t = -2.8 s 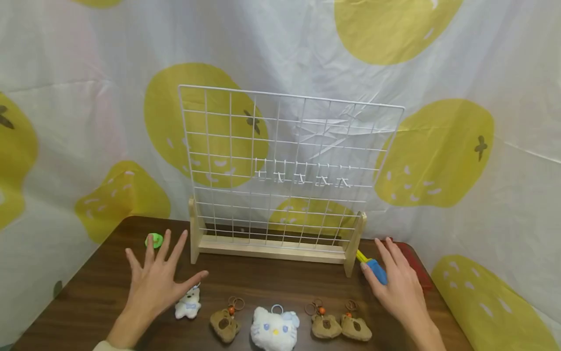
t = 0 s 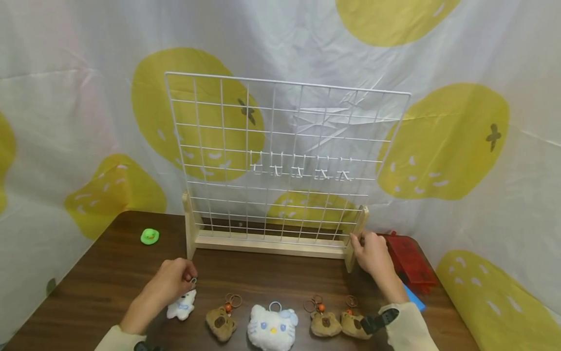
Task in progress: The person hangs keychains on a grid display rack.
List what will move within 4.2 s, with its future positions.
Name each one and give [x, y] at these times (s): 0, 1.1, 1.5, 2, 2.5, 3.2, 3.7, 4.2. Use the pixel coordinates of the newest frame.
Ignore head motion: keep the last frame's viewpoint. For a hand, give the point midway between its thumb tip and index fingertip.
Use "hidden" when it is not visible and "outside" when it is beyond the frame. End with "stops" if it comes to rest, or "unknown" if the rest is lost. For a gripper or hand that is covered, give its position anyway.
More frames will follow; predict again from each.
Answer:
small white plush dog keychain: [182, 306] [216, 256] [234, 233] [252, 222] [249, 215] [258, 201] [258, 201] [258, 195]
left hand: [201, 275] [223, 240] [240, 215] [254, 200] [255, 193] [259, 179] stops

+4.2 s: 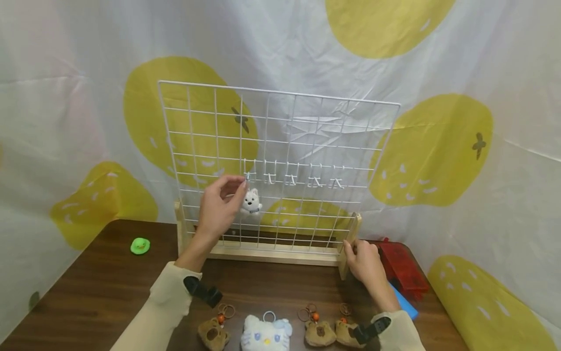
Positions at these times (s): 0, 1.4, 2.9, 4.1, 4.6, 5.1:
brown plush capybara keychain: [213, 333] [212, 337] [212, 337] [220, 317] [238, 276] [263, 236]
left hand: [252, 183] [236, 302] [234, 307] [239, 279] [251, 238] [272, 206]

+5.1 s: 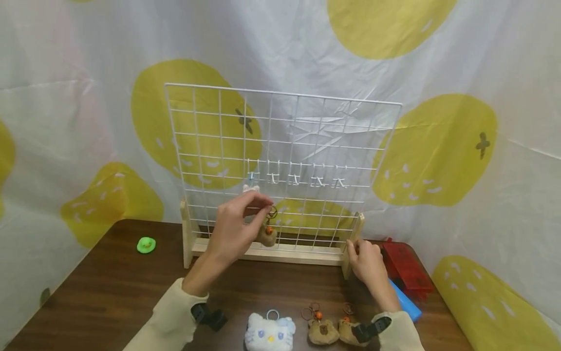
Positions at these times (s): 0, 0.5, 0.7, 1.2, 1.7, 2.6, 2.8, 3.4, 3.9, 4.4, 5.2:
brown plush capybara keychain: [266, 235] [274, 213] [275, 214] [274, 209] [273, 208] stops
left hand: [275, 205] [278, 185] [276, 184] [275, 183] [274, 181] [266, 229] [269, 257] [274, 289] [277, 301] [274, 302] [269, 296]

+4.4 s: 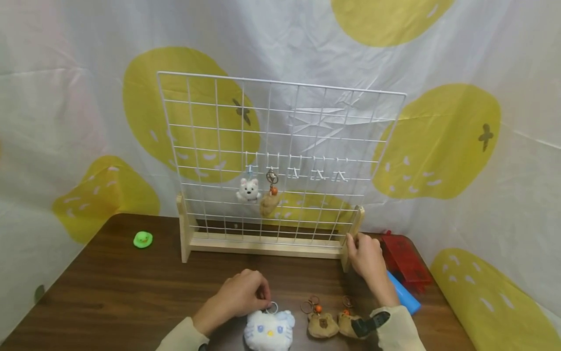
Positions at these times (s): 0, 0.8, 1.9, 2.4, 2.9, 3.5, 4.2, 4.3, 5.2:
white Hello Kitty plush keychain: [268, 331] [268, 330] [269, 327] [273, 301] [278, 273] [286, 252] [300, 216] [299, 211] [299, 207]
left hand: [273, 297] [269, 291] [271, 278] [278, 263] [283, 234] [292, 215] [297, 191] [297, 190] [293, 188]

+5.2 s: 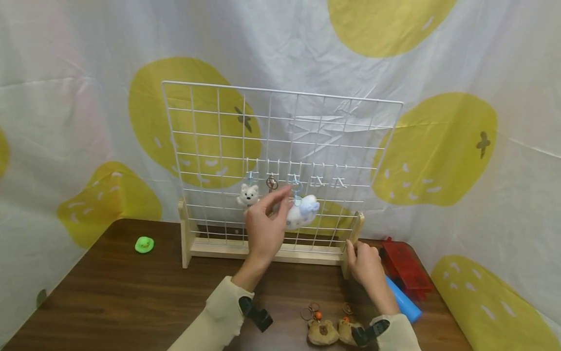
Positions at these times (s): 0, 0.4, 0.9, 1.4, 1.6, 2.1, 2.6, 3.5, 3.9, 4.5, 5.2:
white Hello Kitty plush keychain: [299, 213] [285, 210] stops
brown plush capybara keychain: [323, 332] [323, 332] [323, 332] [323, 332] [323, 332] [323, 331] [321, 329] [307, 302] [303, 296] [302, 273] [326, 233]
left hand: [293, 193] [285, 208] [292, 246] [307, 294] [310, 302] [311, 307] [313, 297] [308, 275] [307, 270] [311, 254] [328, 205]

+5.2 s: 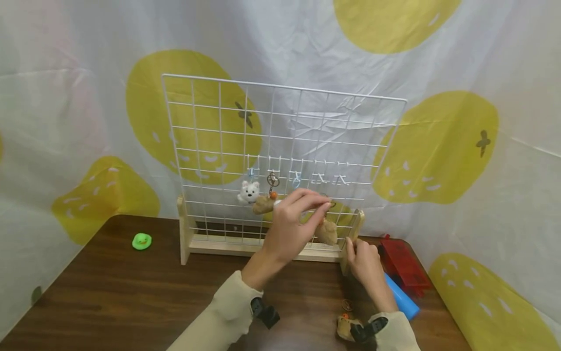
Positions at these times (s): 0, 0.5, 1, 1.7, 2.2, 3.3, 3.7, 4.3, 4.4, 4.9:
brown plush capybara keychain: [327, 231] [329, 209] [326, 209] [322, 211] [317, 208] stops
left hand: [330, 203] [332, 182] [329, 180] [326, 180] [317, 186] [340, 294] [345, 304] [336, 310] [334, 308] [333, 305]

